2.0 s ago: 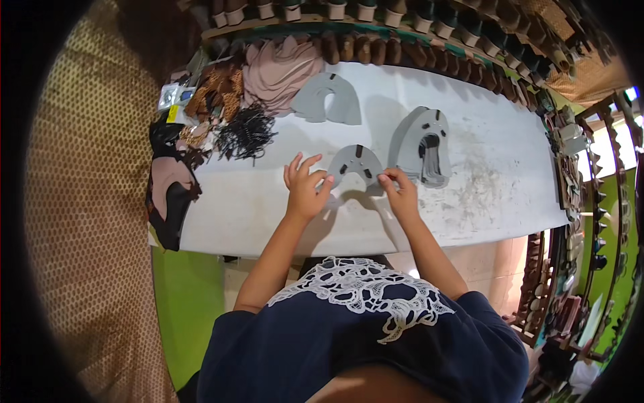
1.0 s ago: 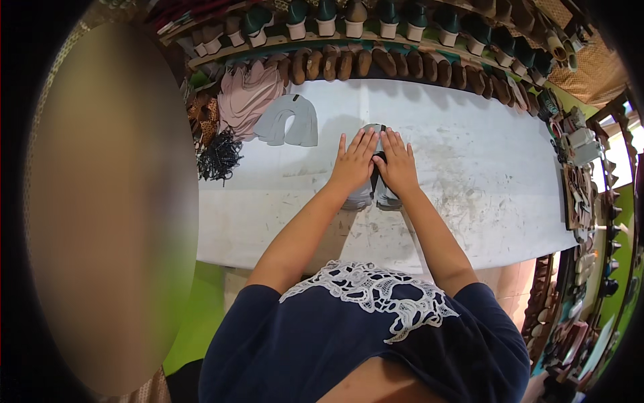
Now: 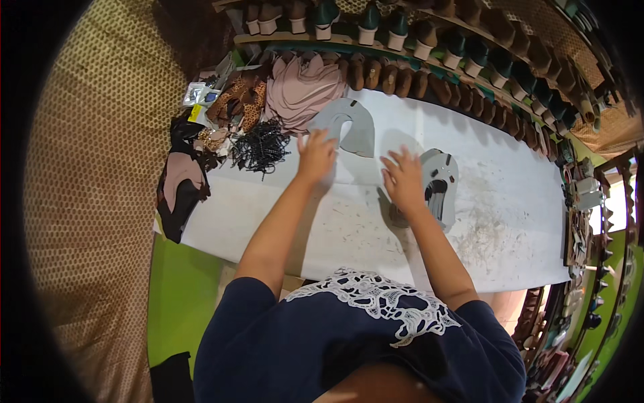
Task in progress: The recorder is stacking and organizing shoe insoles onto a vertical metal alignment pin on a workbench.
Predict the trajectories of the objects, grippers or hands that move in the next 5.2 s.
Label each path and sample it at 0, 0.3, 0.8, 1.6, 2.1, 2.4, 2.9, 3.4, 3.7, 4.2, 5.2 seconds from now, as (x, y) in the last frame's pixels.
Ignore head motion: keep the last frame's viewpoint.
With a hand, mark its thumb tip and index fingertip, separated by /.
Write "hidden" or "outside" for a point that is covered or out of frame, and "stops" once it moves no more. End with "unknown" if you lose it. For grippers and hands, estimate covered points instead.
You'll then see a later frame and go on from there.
grey U-shaped shoe piece: (348, 112) (350, 112) (341, 113) (297, 184) (296, 185) (292, 186) (286, 185) (291, 183) stops
left hand: (341, 157)/(343, 146) (314, 131)/(319, 127) (306, 134)/(306, 132) (296, 202)/(296, 183) (297, 206)/(290, 183) (288, 223)/(279, 201) (286, 222)/(278, 200) unknown
right hand: (392, 172)/(392, 157) (356, 154)/(357, 147) (352, 147)/(356, 148) (299, 206)/(305, 185) (296, 210)/(311, 186) (299, 224)/(310, 199) (292, 189)/(306, 170) (294, 186)/(311, 171) (283, 194)/(297, 175) (229, 192)/(227, 178) (245, 196)/(246, 193)

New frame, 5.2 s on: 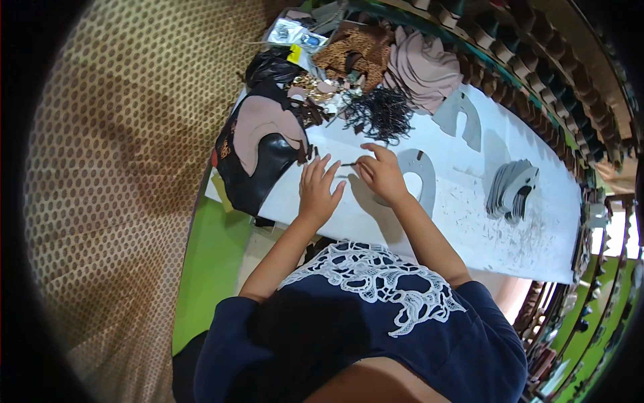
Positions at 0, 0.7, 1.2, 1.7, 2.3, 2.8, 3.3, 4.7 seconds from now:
grey U-shaped shoe piece: (415, 164) (415, 164) (411, 164) (413, 164) (416, 174) (420, 172) (423, 174) (417, 164)
small dark strip: (348, 164) (416, 189) (421, 172) (422, 171) hidden hidden hidden (422, 171)
left hand: (344, 184)/(341, 166) (405, 190)/(405, 188) (399, 169)/(397, 150) (401, 165)/(393, 156) (407, 176)/(404, 171) (405, 182)/(409, 169) (413, 176)/(405, 164) (403, 152)/(391, 143)
right hand: (360, 167)/(361, 163) (417, 193)/(412, 187) (420, 176)/(421, 173) (418, 178)/(419, 174) (414, 185)/(416, 178) (420, 193)/(423, 181) (416, 193)/(421, 176) (418, 191)/(420, 174)

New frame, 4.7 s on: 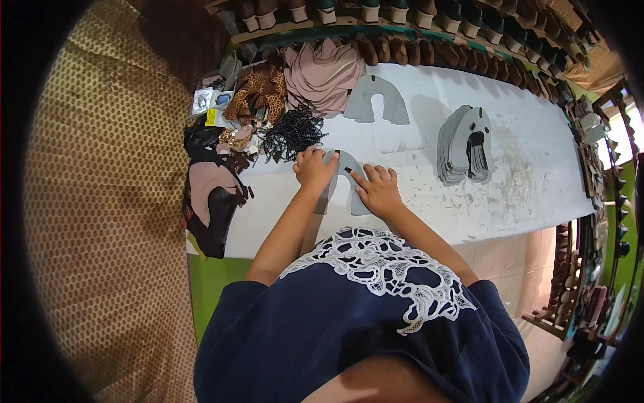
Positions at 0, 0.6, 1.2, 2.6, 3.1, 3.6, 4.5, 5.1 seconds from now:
grey U-shaped shoe piece: (343, 164) (337, 165) (337, 165) (337, 165) (337, 165) (341, 165) (336, 165) (331, 173)
small dark strip: hidden hidden hidden (316, 185) (335, 171) (335, 170) hidden hidden
left hand: (334, 158)/(323, 155) (320, 178)/(308, 169) (325, 200)/(317, 182) (313, 194)/(311, 191) (330, 175)/(328, 175) (331, 174)/(328, 172) (328, 179)/(333, 173) (324, 181)/(325, 164)
right hand: (359, 189)/(355, 173) (361, 188)/(357, 170) (350, 186)/(356, 166) (318, 187)/(318, 184) (362, 177)/(361, 172) (360, 170)/(361, 160) (341, 162)/(350, 160) (336, 174)/(345, 170)

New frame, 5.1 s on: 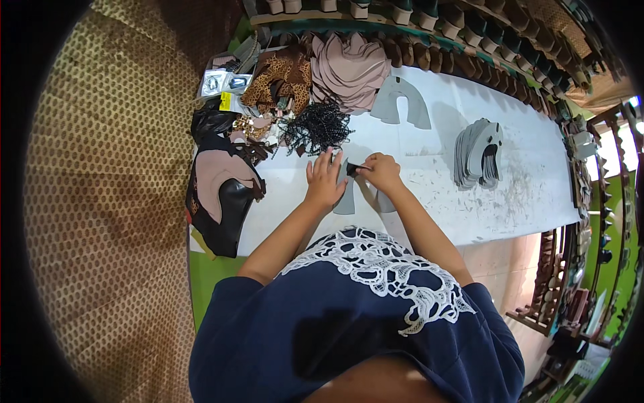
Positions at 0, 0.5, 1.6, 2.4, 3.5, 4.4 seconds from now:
left hand: (344, 178)/(347, 161) (340, 181)/(350, 169) (349, 180)/(355, 170) (347, 181)/(354, 170) (347, 182)/(353, 167) (349, 186)/(345, 178)
right hand: (356, 172)/(364, 168) (360, 166)/(360, 164) (359, 152)/(368, 159) (361, 163)/(370, 159) (377, 182)/(380, 169) (389, 170)/(392, 162)

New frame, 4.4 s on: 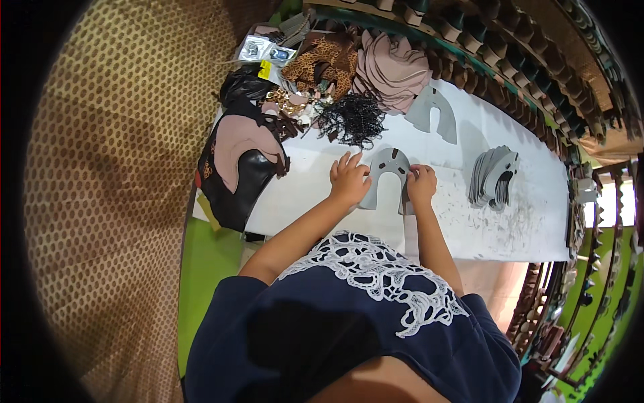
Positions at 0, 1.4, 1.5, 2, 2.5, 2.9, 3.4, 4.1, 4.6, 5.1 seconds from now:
grey U-shaped shoe piece: (390, 163) (520, 164) (512, 161) (507, 157) (504, 158) (510, 162) stops
grey U-shaped shoe piece: (434, 99) (434, 99) (434, 99) (434, 99) (434, 99) (434, 99) (432, 99) (386, 168) stops
small dark strip: (401, 170) (521, 172) (512, 168) stops
small dark strip: (382, 165) (516, 166) (507, 162) stops
left hand: (370, 180)/(367, 173) (497, 163)/(489, 163) (491, 158)/(485, 155) (486, 170)/(496, 151) (484, 169)/(489, 146) (405, 125)/(409, 115) (399, 120)/(400, 115) (362, 212)/(362, 200) (374, 189)/(374, 165) (327, 199)/(316, 175)
right hand: (409, 173)/(413, 167) (519, 173)/(516, 172) (509, 168)/(508, 167) (489, 167)/(498, 152) (493, 164)/(501, 152) (447, 145)/(447, 136) (436, 135)/(436, 133) (396, 217)/(398, 208) (379, 187)/(395, 168) (355, 175)/(363, 158)

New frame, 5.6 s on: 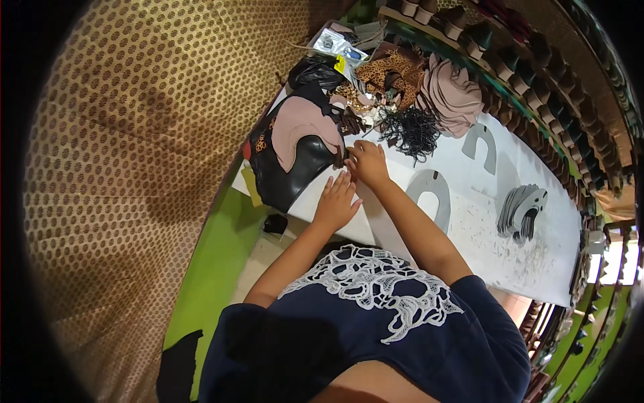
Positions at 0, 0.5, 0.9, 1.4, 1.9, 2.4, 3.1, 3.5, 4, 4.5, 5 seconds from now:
grey U-shaped shoe piece: (432, 183) (432, 183) (432, 183) (432, 183) (431, 184) (433, 186) (438, 193) (437, 197) (437, 194) (430, 194) (427, 190)
small dark strip: (350, 158) (365, 165) (399, 181) (439, 195) (437, 190) (437, 190) (438, 196) hidden hidden hidden (431, 190)
left hand: (360, 201)/(352, 181) (361, 181)/(359, 167) (396, 186)/(394, 183) (417, 189)/(418, 182) (419, 185)/(418, 172) (426, 187)/(421, 181) (429, 202)/(430, 193) (427, 208)/(431, 194) (427, 196)/(425, 188) (422, 190)/(423, 187) (414, 183)/(413, 181)
right hand: (349, 161)/(350, 149) (372, 164)/(373, 161) (402, 182)/(401, 180) (440, 198)/(443, 197) (438, 192)/(440, 188) (438, 193)/(439, 190) (435, 204)/(438, 198) (435, 209)/(442, 198) (431, 208)/(438, 196) stops

